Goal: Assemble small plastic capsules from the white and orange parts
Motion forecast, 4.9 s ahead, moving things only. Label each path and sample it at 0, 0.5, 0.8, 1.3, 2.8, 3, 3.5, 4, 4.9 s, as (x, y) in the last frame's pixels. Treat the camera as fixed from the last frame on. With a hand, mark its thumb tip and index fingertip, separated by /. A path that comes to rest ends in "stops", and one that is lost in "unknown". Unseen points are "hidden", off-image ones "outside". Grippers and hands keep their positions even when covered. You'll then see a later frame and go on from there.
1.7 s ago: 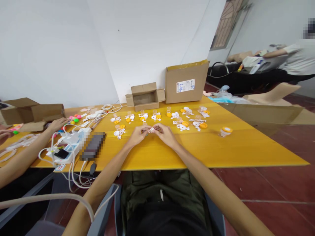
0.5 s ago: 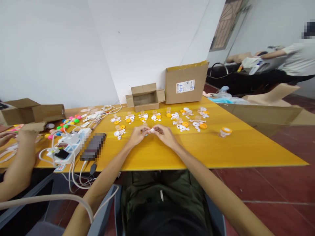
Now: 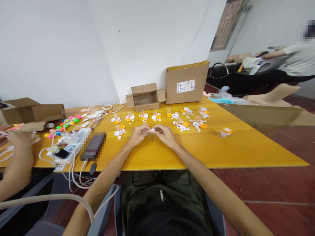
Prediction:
left hand: (150, 131)/(151, 133) (151, 132)/(152, 132) (150, 131)/(151, 131) (149, 132)/(151, 131) (155, 139)/(153, 131) stops

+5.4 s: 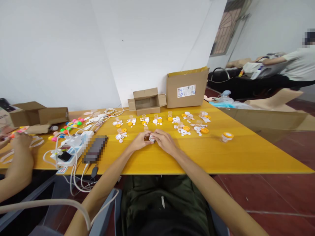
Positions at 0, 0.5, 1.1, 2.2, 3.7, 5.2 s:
white and teal plastic capsule: (152, 139) (152, 138) (152, 138) (152, 138) (151, 136) (139, 126)
left hand: (156, 143)/(154, 138) (156, 143)/(153, 138) (156, 143)/(154, 138) (156, 143)/(155, 137) (154, 138)/(152, 133) (143, 129)/(139, 124)
right hand: (151, 137)/(149, 141) (151, 136)/(149, 140) (152, 137)/(149, 139) (151, 137)/(149, 138) (150, 130)/(150, 138) (145, 132)/(143, 130)

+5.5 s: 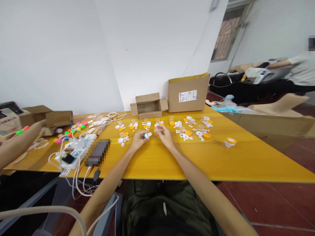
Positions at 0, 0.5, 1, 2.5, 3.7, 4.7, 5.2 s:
clear plastic cup: (157, 130) (152, 135) (152, 134) hidden hidden hidden hidden
left hand: (150, 140)/(149, 133) (152, 140)/(152, 134) (152, 137)/(151, 133) (151, 134)/(152, 134) (150, 131)/(149, 139) (151, 133)/(152, 135) (151, 135)/(153, 134)
right hand: (154, 131)/(153, 129) (151, 137)/(150, 133) (150, 137)/(149, 134) (149, 136)/(152, 141) (149, 139)/(151, 137) (147, 139)/(152, 141) (149, 137)/(153, 142)

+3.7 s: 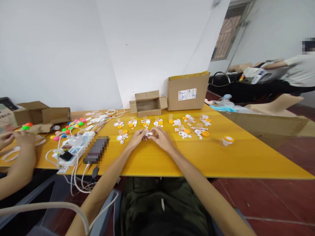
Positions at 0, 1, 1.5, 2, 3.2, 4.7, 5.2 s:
white and teal plastic capsule: (148, 134) (149, 134) (149, 133) (149, 133) (149, 135) (161, 142) (213, 146)
left hand: (149, 129)/(148, 136) (150, 131)/(150, 133) (150, 132)/(151, 132) (149, 134)/(151, 130) (151, 134)/(150, 132) stops
right hand: (148, 137)/(149, 135) (146, 137)/(150, 139) (147, 134)/(152, 140) (147, 134)/(151, 140) (147, 137)/(151, 138) (157, 146)/(155, 142) (208, 146)/(205, 139)

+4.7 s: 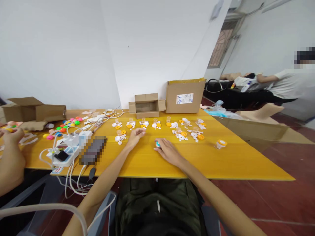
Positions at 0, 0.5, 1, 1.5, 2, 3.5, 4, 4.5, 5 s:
white and teal plastic capsule: (158, 144) (207, 149) (210, 148) (213, 146) stops
bunch of white and orange parts: (182, 136) (182, 136) (182, 136) (179, 133) (176, 131) (169, 134) (156, 135) (150, 140) (151, 141)
right hand: (154, 148)/(152, 143) (202, 149)/(200, 142) (195, 143)/(199, 132) (170, 128)/(172, 126) (170, 129)/(172, 128) (162, 134)/(164, 133) (150, 137)/(151, 136) (141, 139)/(142, 135) (143, 134)/(143, 134)

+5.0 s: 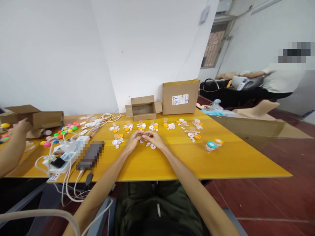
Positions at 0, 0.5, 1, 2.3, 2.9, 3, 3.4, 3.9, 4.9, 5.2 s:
white plastic disc: (153, 146) (153, 146) (153, 146) (150, 145) (148, 140) (148, 141) (151, 144) (152, 146) stops
left hand: (141, 138)/(143, 135) (150, 144)/(149, 139) (147, 141)/(149, 140) (151, 146)/(151, 145) (148, 142)/(148, 140) (148, 142)/(149, 140) (151, 146)/(152, 143) (151, 148)/(154, 146) stops
right hand: (141, 137)/(141, 137) (149, 129)/(148, 130) (149, 135)/(149, 131) (155, 139)/(155, 140) (150, 143)/(150, 146) (150, 141)/(150, 145) (153, 137)/(153, 140) (155, 137)/(154, 139) (148, 146)/(149, 148) (149, 145)/(149, 148)

